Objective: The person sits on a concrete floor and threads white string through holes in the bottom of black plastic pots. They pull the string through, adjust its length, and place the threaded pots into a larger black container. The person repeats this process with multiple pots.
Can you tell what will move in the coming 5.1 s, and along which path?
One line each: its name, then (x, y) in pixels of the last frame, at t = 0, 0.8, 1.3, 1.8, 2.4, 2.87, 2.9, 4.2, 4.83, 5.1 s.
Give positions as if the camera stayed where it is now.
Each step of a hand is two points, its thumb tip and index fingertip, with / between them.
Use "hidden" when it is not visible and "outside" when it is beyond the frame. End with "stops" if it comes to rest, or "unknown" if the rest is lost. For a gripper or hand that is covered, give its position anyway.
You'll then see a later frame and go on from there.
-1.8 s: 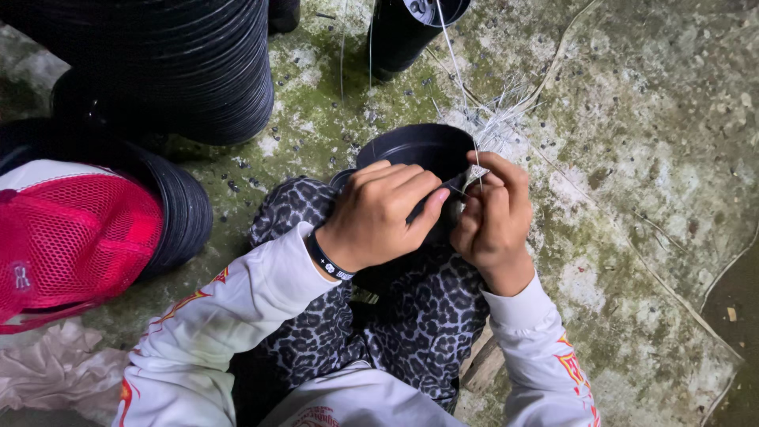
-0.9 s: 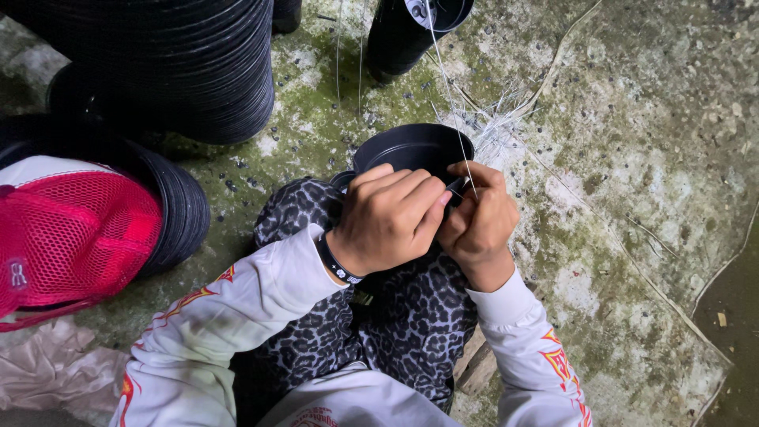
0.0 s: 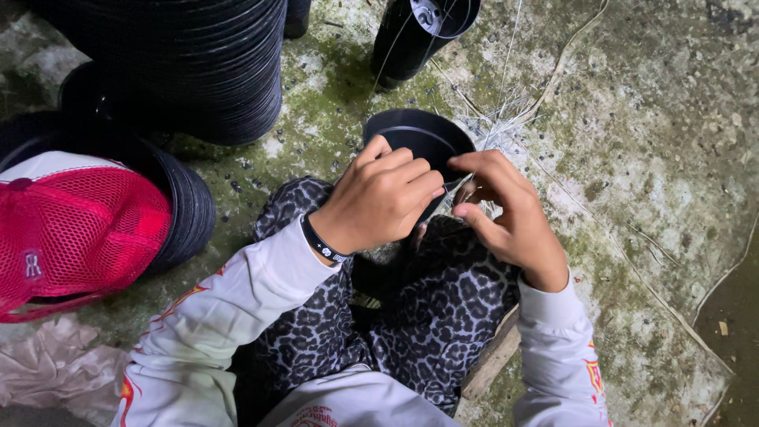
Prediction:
small black plastic pot: (417, 149) (516, 80) (470, 116) (461, 120) (465, 118) (465, 122) (465, 122) (480, 124) (464, 147) (461, 145)
white wire pot hanger: (510, 59) (534, 27) (547, 10) outside outside outside outside (534, 18) (654, 32) (693, 62)
left hand: (439, 191)/(428, 190) (526, 110)/(514, 111) (491, 115)/(474, 120) (480, 111)/(470, 109) (490, 87)/(492, 79) (489, 83)/(489, 84) (489, 82)/(489, 84) (482, 115)/(474, 108) (472, 151)/(469, 140) (472, 162)/(469, 148)
right hand: (454, 207)/(459, 171) (534, 113)/(549, 118) (489, 120)/(501, 120) (480, 115)/(491, 118) (476, 116)/(483, 98) (481, 115)/(484, 102) (482, 115)/(485, 102) (497, 118)/(503, 109) (493, 156)/(492, 141) (485, 170)/(486, 164)

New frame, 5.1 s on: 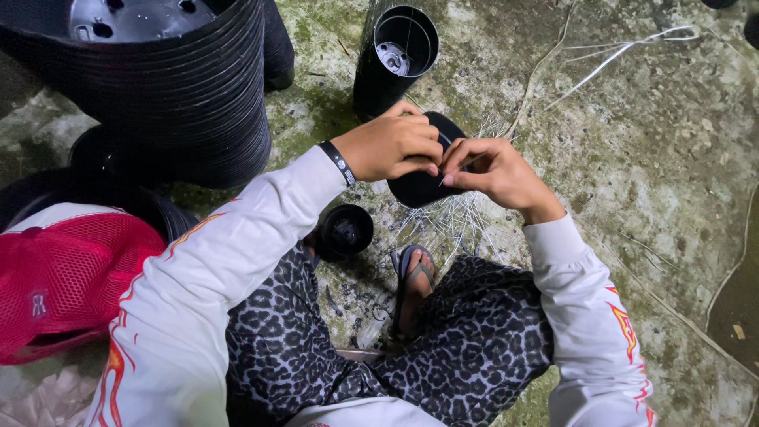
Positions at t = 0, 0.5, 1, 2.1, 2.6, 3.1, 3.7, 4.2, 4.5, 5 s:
small black plastic pot: (425, 163) (433, 145) (433, 136) (426, 102) (434, 95) (430, 98) (442, 112) (432, 142) (435, 146) (430, 168)
white wire pot hanger: (599, 69) (592, 70) (584, 60) (519, 22) (602, 44) (623, 94) (593, 47) (541, 54) (532, 49) (459, 59)
left hand: (435, 176)/(431, 164) (442, 166)/(433, 152) (433, 166)/(425, 143) (439, 146)/(434, 147) (446, 161)/(439, 162) (445, 163)/(439, 163) (444, 185)/(458, 176) (427, 166)/(422, 156) (432, 174)/(427, 168) (439, 155)/(434, 150)
right hand: (449, 182)/(449, 177) (448, 171)/(459, 171) (453, 161)/(463, 164) (459, 145)/(455, 146) (458, 146)/(470, 139) (455, 144)/(455, 165) (470, 144)/(466, 162) (464, 153)/(473, 175) (467, 150)/(473, 171) (455, 141)/(454, 141)

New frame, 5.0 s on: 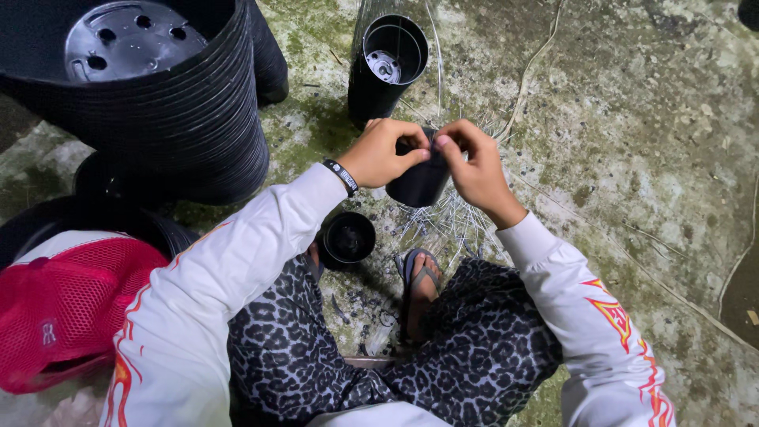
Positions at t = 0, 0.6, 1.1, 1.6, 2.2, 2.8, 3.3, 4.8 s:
small black plastic pot: (419, 168) (415, 173) (417, 178) (416, 179) (433, 157) (433, 158) (459, 135) (433, 173)
white wire pot hanger: (439, 59) (446, 62) (444, 66) (433, 69) (445, 69) (450, 61) (455, 57) (451, 64)
left hand: (426, 155)/(421, 151) (429, 155)/(427, 146) (432, 154)/(430, 148) (432, 155)/(430, 148) (426, 176)/(433, 166) (436, 171)/(428, 165) (437, 163)/(424, 160) (433, 184)/(448, 151)
right hand: (442, 140)/(441, 140) (438, 139)/(439, 144) (441, 136)/(441, 144) (438, 136)/(437, 144) (445, 186)/(445, 177) (442, 182)/(450, 177) (444, 177)/(445, 171) (449, 189)/(452, 185)

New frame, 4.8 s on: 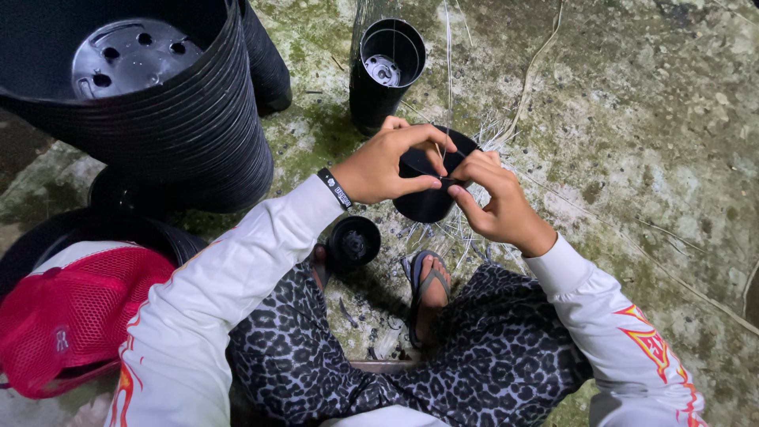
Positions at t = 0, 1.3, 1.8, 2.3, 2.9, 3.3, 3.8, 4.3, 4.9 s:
small black plastic pot: (435, 176) (443, 152) (439, 154) (420, 135) (426, 191) (409, 197) (416, 190) (412, 214) (403, 240)
white wire pot hanger: (449, 65) (457, 58) (483, 40) (471, 64) (458, 93) (450, 112) (407, 113) (397, 116) (383, 127)
left hand: (436, 187)/(449, 153) (435, 180)/(433, 175) (392, 158)/(409, 133) (406, 177)/(411, 161) (421, 112)/(399, 101) (455, 58)/(463, 78) (399, 8)/(406, 39) (379, 12)/(392, 34) (372, 10)/(379, 36)
right hand: (452, 191)/(455, 187) (449, 186)/(451, 183) (466, 184)/(466, 179) (474, 170)/(492, 131) (429, 218)/(434, 196) (418, 235)/(421, 220) (424, 231)/(411, 214) (403, 248)/(413, 236) (399, 270)/(407, 259)

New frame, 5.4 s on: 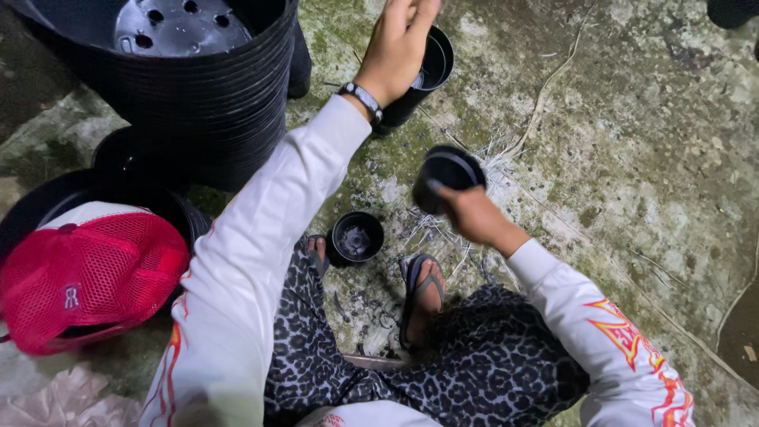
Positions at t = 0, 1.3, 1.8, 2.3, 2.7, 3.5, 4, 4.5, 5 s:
small black plastic pot: (449, 180) (421, 48) hidden hidden hidden hidden hidden hidden (428, 61)
white wire pot hanger: hidden hidden hidden hidden hidden (504, 177) (502, 185) (504, 181) (497, 129)
left hand: (426, 9)/outside (440, 246)/(439, 226) (437, 217)/(435, 203) (439, 207)/(437, 184) (432, 209)/(430, 187) (424, 218)/(423, 196) (419, 224)/(420, 198) (417, 222)/(415, 202) (448, 186)/(442, 201)
right hand: (448, 210)/(434, 192) (403, 72)/(410, 74) (430, 106)/(440, 89) (434, 236)/(442, 228) (482, 205)/(492, 199) (520, 167)/(517, 165) (507, 195)/(508, 190) (516, 174)/(513, 178) (506, 114)/(495, 112)

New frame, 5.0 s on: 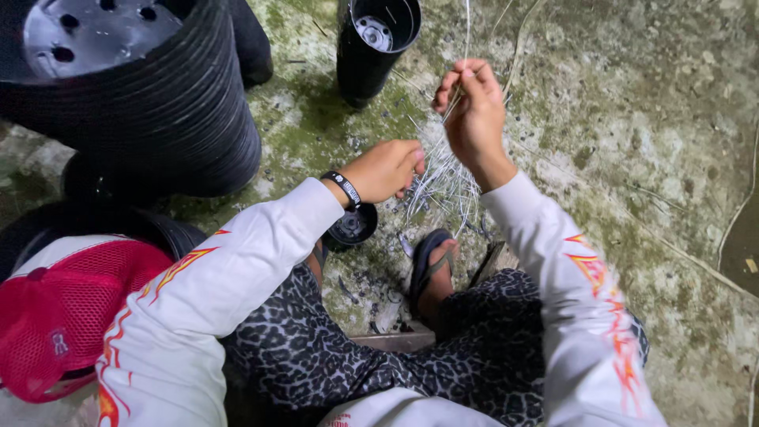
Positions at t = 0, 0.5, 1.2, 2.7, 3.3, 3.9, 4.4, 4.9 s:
white wire pot hanger: (460, 85) (453, 120) (403, 82) (381, 53) (394, 57) (384, 69) (381, 67) (374, 77)
left hand: (419, 156)/(417, 173) (439, 148)/(435, 157) (417, 115)/(434, 120) (366, 18)/(376, 25) outside outside outside outside
right hand: (466, 68)/(454, 68) (450, 121)/(423, 128) (415, 137)/(408, 162) (435, 165)/(447, 186) (455, 143)/(452, 150) (450, 143)/(450, 143) (445, 140)/(447, 146) (438, 155)/(451, 163)

